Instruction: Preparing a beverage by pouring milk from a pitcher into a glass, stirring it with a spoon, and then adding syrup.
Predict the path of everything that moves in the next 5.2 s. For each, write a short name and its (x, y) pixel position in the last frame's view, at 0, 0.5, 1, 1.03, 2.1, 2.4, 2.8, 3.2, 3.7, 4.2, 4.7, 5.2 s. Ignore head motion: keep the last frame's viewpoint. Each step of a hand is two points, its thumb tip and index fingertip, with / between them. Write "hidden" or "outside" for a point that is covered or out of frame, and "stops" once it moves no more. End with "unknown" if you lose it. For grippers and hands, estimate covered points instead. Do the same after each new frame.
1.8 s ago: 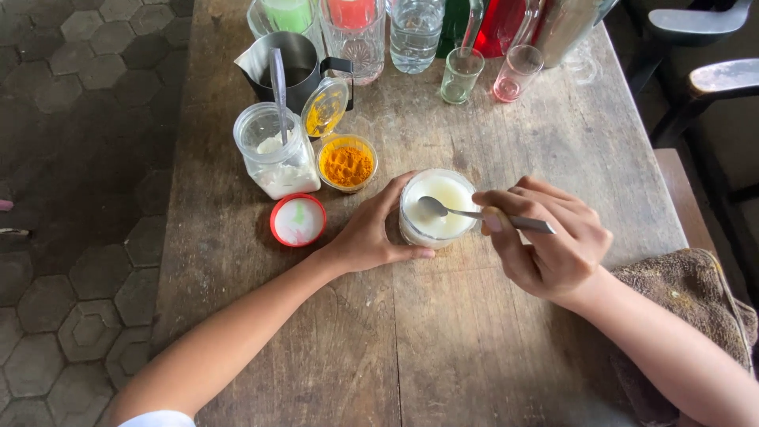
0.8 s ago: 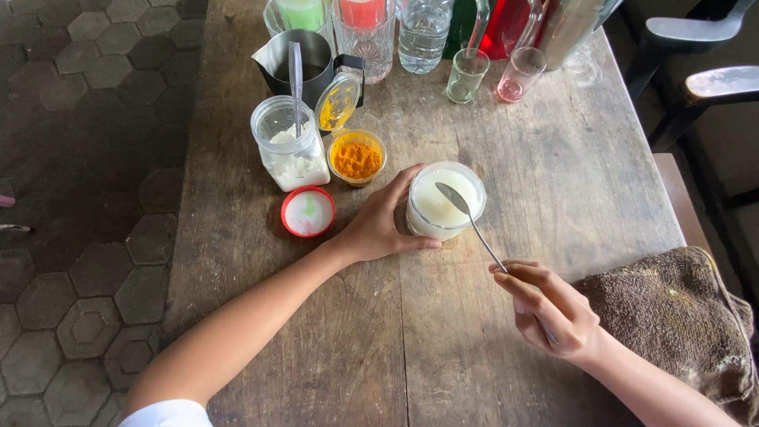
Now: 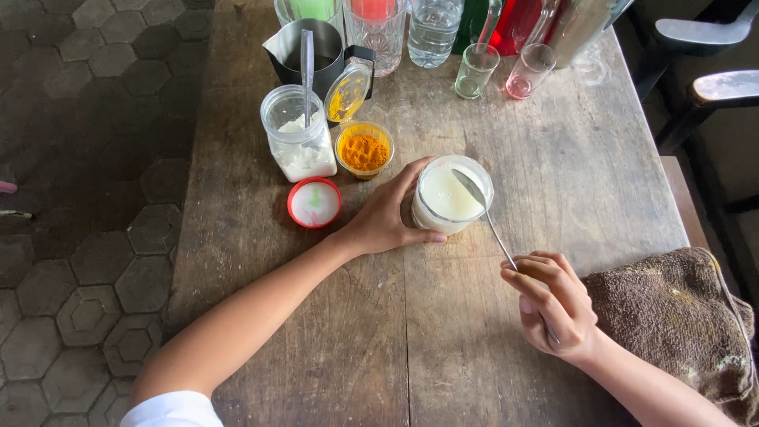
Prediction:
long metal spoon: (505, 251) (499, 255) (499, 256) (499, 256) (347, 234) (352, 242) stops
glass of milk: (451, 197) (451, 196) (452, 196) (452, 196) (452, 196) (452, 196) (452, 196) (452, 196) (450, 191) (440, 166) (431, 131) (416, 109)
left hand: (444, 244)/(436, 160) (446, 242)/(436, 156) (445, 241)/(431, 155) (444, 241)/(429, 156) (410, 330)/(391, 318) (406, 320)/(390, 310) (395, 296)/(385, 284) (413, 285)/(410, 245) (418, 284)/(421, 232) (415, 282)/(421, 238) (416, 286)/(420, 256) (414, 283)/(419, 253)
right hand: (528, 297)/(509, 272) (522, 299)/(495, 272) (522, 300)/(498, 272) (521, 301)/(498, 272) (378, 271)/(355, 248) (379, 281)/(358, 249) (396, 305)/(386, 249) (465, 257)/(469, 119) (438, 232)/(480, 105) (426, 198)/(477, 89) (415, 161)/(467, 60) (397, 142)/(447, 53)

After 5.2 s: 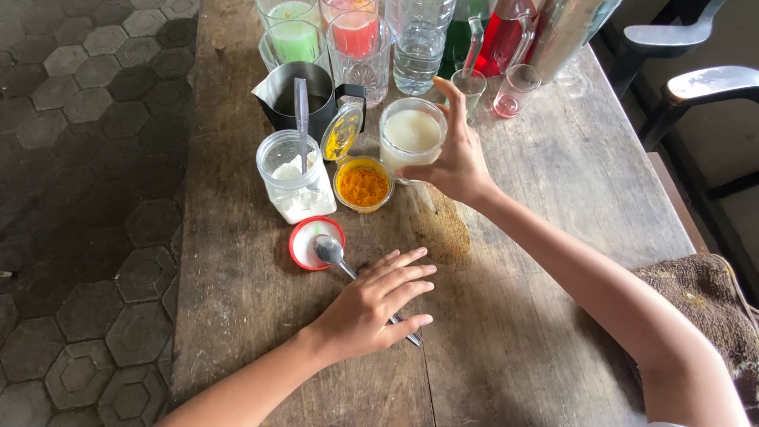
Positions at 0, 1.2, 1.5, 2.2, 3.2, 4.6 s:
glass of milk: (412, 140) (393, 138) stops
pink shot glass: (515, 91) (515, 91) (515, 91) (510, 95) (507, 104) (484, 140)
left hand: (431, 319)/(433, 288) (435, 298)/(440, 274) (463, 276)/(468, 241) (510, 179)/(480, 142) (504, 149)/(474, 116) (496, 161)/(483, 125)
right hand: (395, 173)/(437, 83) (531, 91)/(566, 44) (506, 108)/(542, 58) (507, 111)/(545, 51) (499, 124)/(531, 55) (505, 25)/(498, 51)

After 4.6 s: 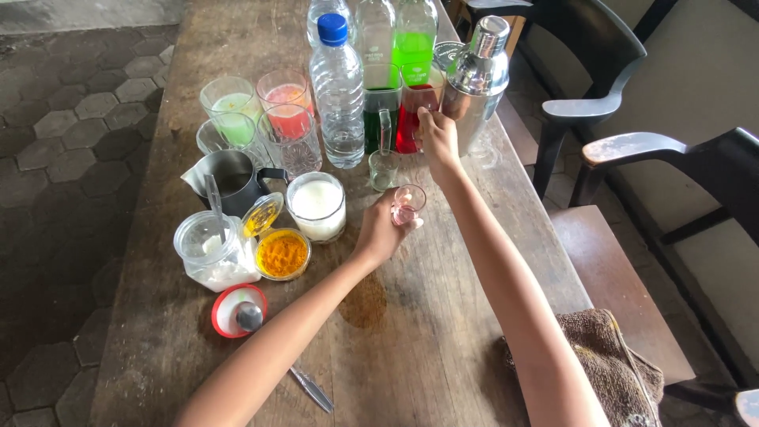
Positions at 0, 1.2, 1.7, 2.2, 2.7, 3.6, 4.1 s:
long metal spoon: (289, 368) (289, 368) (289, 368) (289, 368) (289, 368) (262, 336) (313, 353)
pink shot glass: (407, 205) (398, 239) (387, 267) (371, 303) (358, 324) (327, 349) (327, 349)
clear pitcher of red syrup: (416, 111) (429, 178) (432, 225) (430, 271) (415, 319) (389, 322) (389, 322)
left hand: (419, 224)/(407, 192) (416, 256)/(402, 223) (411, 281)/(389, 251) (392, 322)/(373, 281) (379, 345)/(359, 300) (298, 371)/(274, 330) (305, 396)/(278, 346)
right hand: (423, 109)/(419, 129) (441, 175)/(454, 196) (446, 220)/(464, 245) (451, 264)/(460, 295) (439, 317)/(448, 354) (336, 379)/(323, 374) (342, 376)/(330, 372)

